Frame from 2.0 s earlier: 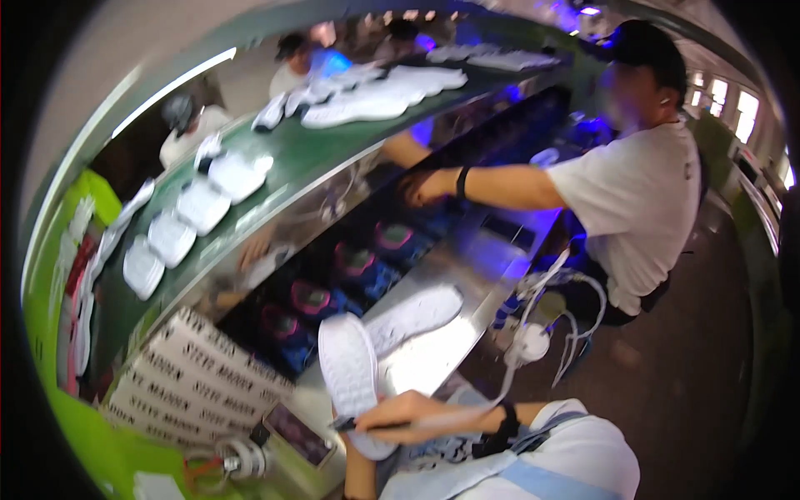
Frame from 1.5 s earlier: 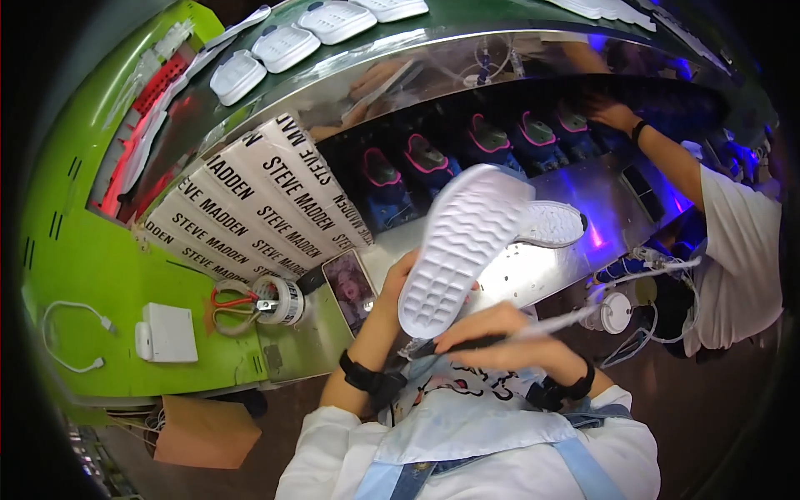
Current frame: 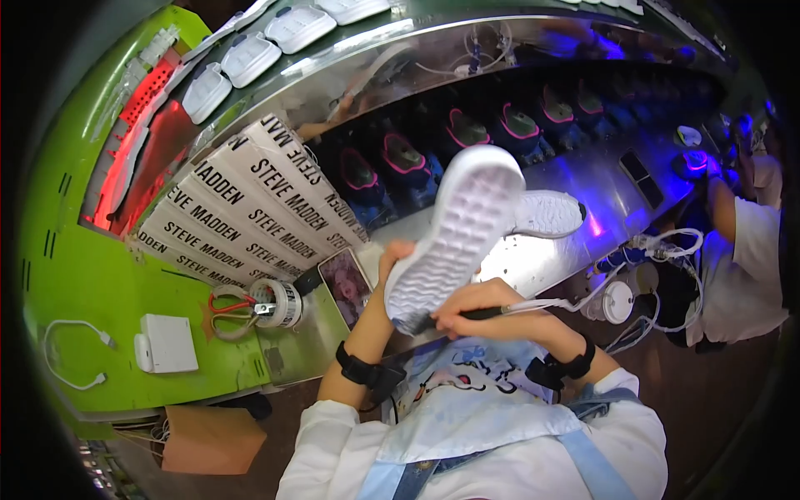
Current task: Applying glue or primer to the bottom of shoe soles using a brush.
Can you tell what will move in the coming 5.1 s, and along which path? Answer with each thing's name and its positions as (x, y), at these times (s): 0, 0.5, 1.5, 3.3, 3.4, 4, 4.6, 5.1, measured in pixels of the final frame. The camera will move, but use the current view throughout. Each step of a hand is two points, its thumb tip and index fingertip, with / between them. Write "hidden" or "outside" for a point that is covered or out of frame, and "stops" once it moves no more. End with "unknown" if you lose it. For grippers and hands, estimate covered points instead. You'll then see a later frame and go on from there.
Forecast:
black glue brush with tube: (465, 315) (488, 325) (544, 258) (469, 277) (461, 318) (468, 322) (513, 305) (589, 240)
white shoe sole: (455, 237) (471, 285) (126, 164) stops
white shoe sole: (206, 92) (206, 92) (206, 92) (443, 266) (438, 264) (446, 235) (465, 270) (182, 129)
left hand: (411, 242)/(466, 241) (471, 254)/(483, 262) (170, 117)/(171, 115) (416, 263)/(451, 240) (419, 266)/(443, 237) (424, 234)/(466, 230) (468, 247)/(482, 250) (220, 136)/(249, 111)
right hand: (452, 325)/(444, 324) (480, 322)/(479, 321) (525, 269)/(530, 249) (461, 307)/(456, 298) (451, 315)/(446, 309) (455, 327)/(446, 330) (507, 311)/(498, 313) (606, 246)/(588, 246)

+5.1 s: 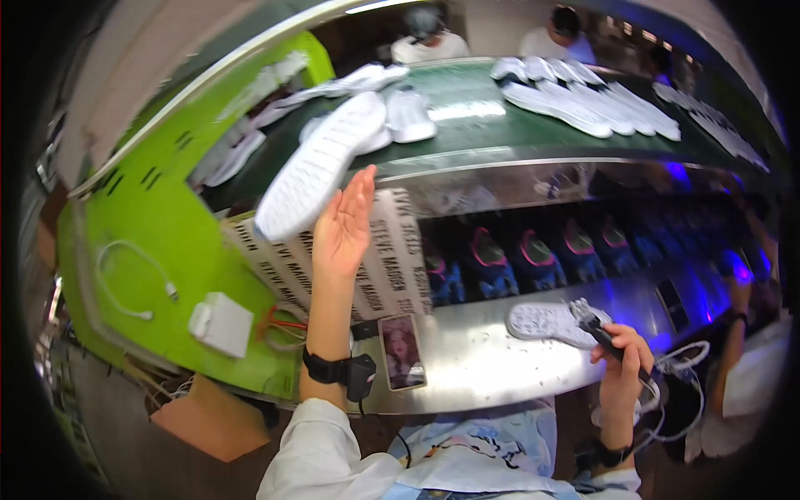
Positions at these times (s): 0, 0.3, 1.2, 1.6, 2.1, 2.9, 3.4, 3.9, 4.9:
black glue brush with tube: (608, 341) (571, 351) (470, 415) (490, 403) (524, 376) (496, 395) (523, 393) (599, 353) (497, 375)
white shoe sole: (319, 165) (244, 163) (244, 163) (244, 163) (244, 163) (244, 163) (244, 163) (244, 163) hidden
white shoe sole: (312, 129) (312, 129) (478, 322) (520, 353) (502, 319) (497, 312) (528, 347) (355, 181) (261, 159)
white shoe sole: (374, 135) (374, 135) (374, 135) (374, 135) (374, 135) (374, 135) (374, 135) (374, 135) (487, 351)
left hand: (350, 186)/(376, 176) (293, 149)/(284, 157) (447, 331)/(488, 331) (503, 335)/(516, 348) (469, 314)/(515, 311) (462, 304)/(513, 311) (510, 356)/(530, 339) (353, 202)/(388, 187) (444, 345)/(485, 345)
right hand: (620, 347)/(606, 346) (559, 363)/(566, 343) (469, 420)/(456, 408) (487, 410)/(476, 398) (515, 386)/(509, 370) (485, 393)/(479, 392) (506, 400)/(502, 399) (599, 365)/(583, 364) (494, 382)/(493, 365)

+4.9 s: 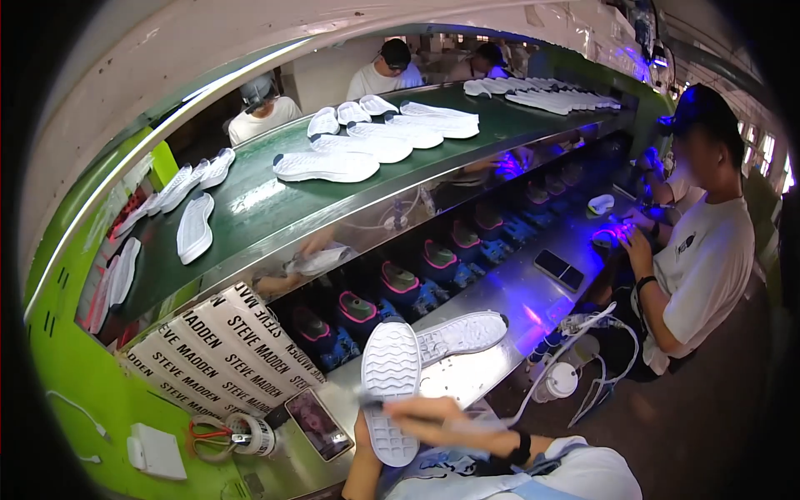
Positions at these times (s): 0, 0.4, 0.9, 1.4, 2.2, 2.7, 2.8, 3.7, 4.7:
black glue brush with tube: (402, 410) (403, 415) (407, 410) (433, 430) (403, 446) (438, 416) (438, 424) (458, 361) (404, 426)
white shoe sole: (391, 390) (377, 356) (372, 342) (412, 410) (376, 368) (422, 368) (426, 374) (111, 286) (111, 286)
white shoe sole: (195, 227) (195, 227) (195, 227) (195, 227) (195, 227) (195, 227) (195, 227) (154, 251) (388, 370)
left hand: (351, 400)/(388, 385) (352, 379)/(386, 364) (343, 360)/(386, 349) (421, 391)/(423, 405) (349, 372)/(389, 352) (386, 362)/(418, 369) (401, 361)/(428, 368) (140, 249)/(122, 254) (357, 396)/(390, 381)
right hand: (404, 417)/(394, 403) (401, 438)/(387, 429) (405, 430)/(390, 419) (436, 431)/(419, 430) (403, 442)/(389, 434) (420, 434)/(414, 434) (429, 434)/(421, 432) (449, 375)/(446, 358) (406, 422)/(395, 411)

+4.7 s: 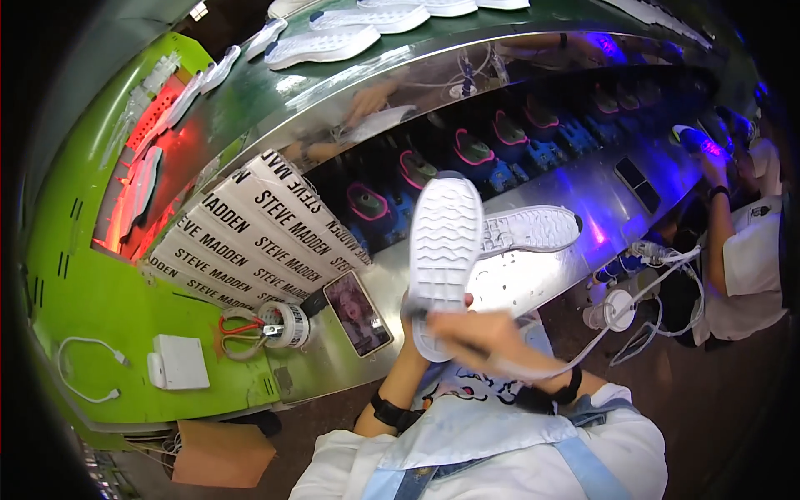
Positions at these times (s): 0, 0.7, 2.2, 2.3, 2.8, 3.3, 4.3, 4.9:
black glue brush with tube: (452, 337) (477, 356) (490, 331) (478, 328) (529, 288) (518, 285) (439, 366) (468, 345)
white shoe sole: (444, 262) (452, 316) (477, 283) (478, 285) (454, 261) (151, 177) stops
white shoe sole: (322, 46) (322, 46) (322, 46) (322, 46) (322, 46) (261, 78) (412, 260) (469, 310)
left hand: (403, 286)/(443, 273) (447, 285)/(456, 296) (449, 269)/(476, 271) (457, 274)/(474, 264) (431, 240)/(458, 252) (264, 73)/(253, 97) (388, 280)/(425, 266) (469, 289)/(473, 304)
right hand: (456, 332)/(446, 317) (476, 350)/(459, 348) (461, 347)/(455, 343) (467, 339)/(463, 336) (539, 284)/(525, 285) (512, 296)/(513, 274) (434, 361)/(425, 348) (473, 350)/(456, 347)

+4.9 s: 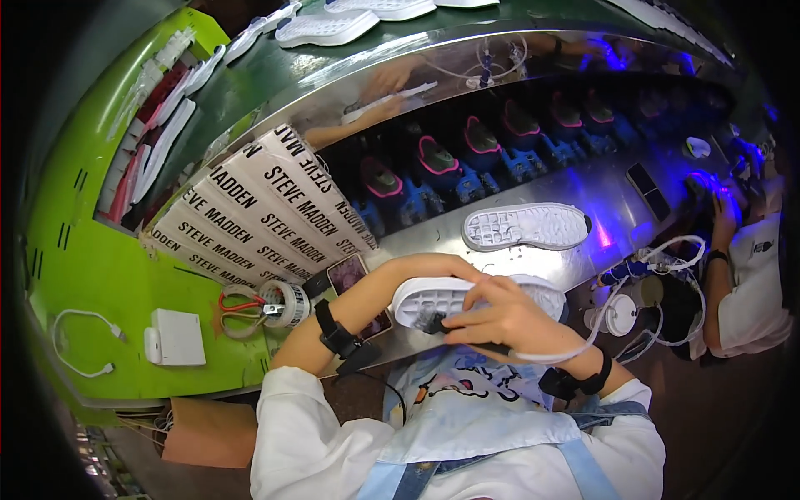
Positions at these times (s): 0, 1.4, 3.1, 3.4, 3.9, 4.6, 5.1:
black glue brush with tube: (472, 337) (482, 316) (559, 292) (486, 275) (457, 340) (497, 298) (449, 334)
white shoe sole: (475, 304) (465, 236) (172, 142) stops
white shoe sole: (326, 27) (326, 27) (338, 222) (444, 291) (428, 243) (461, 249) (440, 247)
left hand: (477, 283)/(479, 298) (414, 238)/(476, 236) (304, 244)/(344, 216) (407, 286)/(454, 282) (388, 250)/(446, 251) (420, 251)/(469, 244) (407, 251)/(456, 234)
right hand: (477, 343)/(460, 339) (459, 324)/(453, 328) (541, 307)/(539, 286) (471, 295)/(466, 274) (452, 342)/(438, 330) (488, 312)/(478, 297) (441, 341)/(430, 331)

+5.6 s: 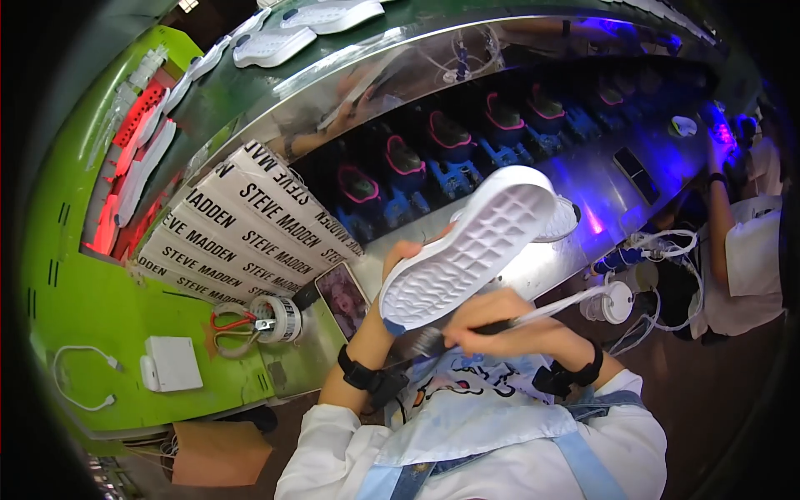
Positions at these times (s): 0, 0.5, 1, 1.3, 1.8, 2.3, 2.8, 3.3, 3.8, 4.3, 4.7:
black glue brush with tube: (478, 331) (508, 311) (560, 259) (523, 256) (548, 294) (444, 345) (472, 348) (485, 300) (450, 340) (476, 321) (541, 296)
white shoe sole: (468, 250) (472, 281) (220, 132) (151, 157) stops
white shoe sole: (275, 46) (275, 46) (275, 46) (247, 51) (366, 247) (424, 255) (469, 301) (445, 257) (424, 245) (481, 262) (458, 281)
left hand: (413, 243)/(465, 227) (470, 251)/(496, 257) (247, 160)/(282, 130) (255, 52)/(233, 70) (327, 266)/(372, 246) (387, 271)/(431, 257) (471, 267)/(480, 276) (407, 259)/(460, 242) (391, 246)/(446, 228) (445, 241)/(485, 251) (453, 259)/(474, 261)
right hand: (457, 341)/(452, 340) (496, 324)/(490, 324) (573, 262)/(553, 266) (509, 273)/(512, 251) (538, 307)/(535, 287) (442, 343)/(431, 330) (474, 350)/(455, 348) (475, 301)/(465, 288) (440, 351)/(428, 340) (467, 334)/(458, 332) (524, 300)/(515, 295)

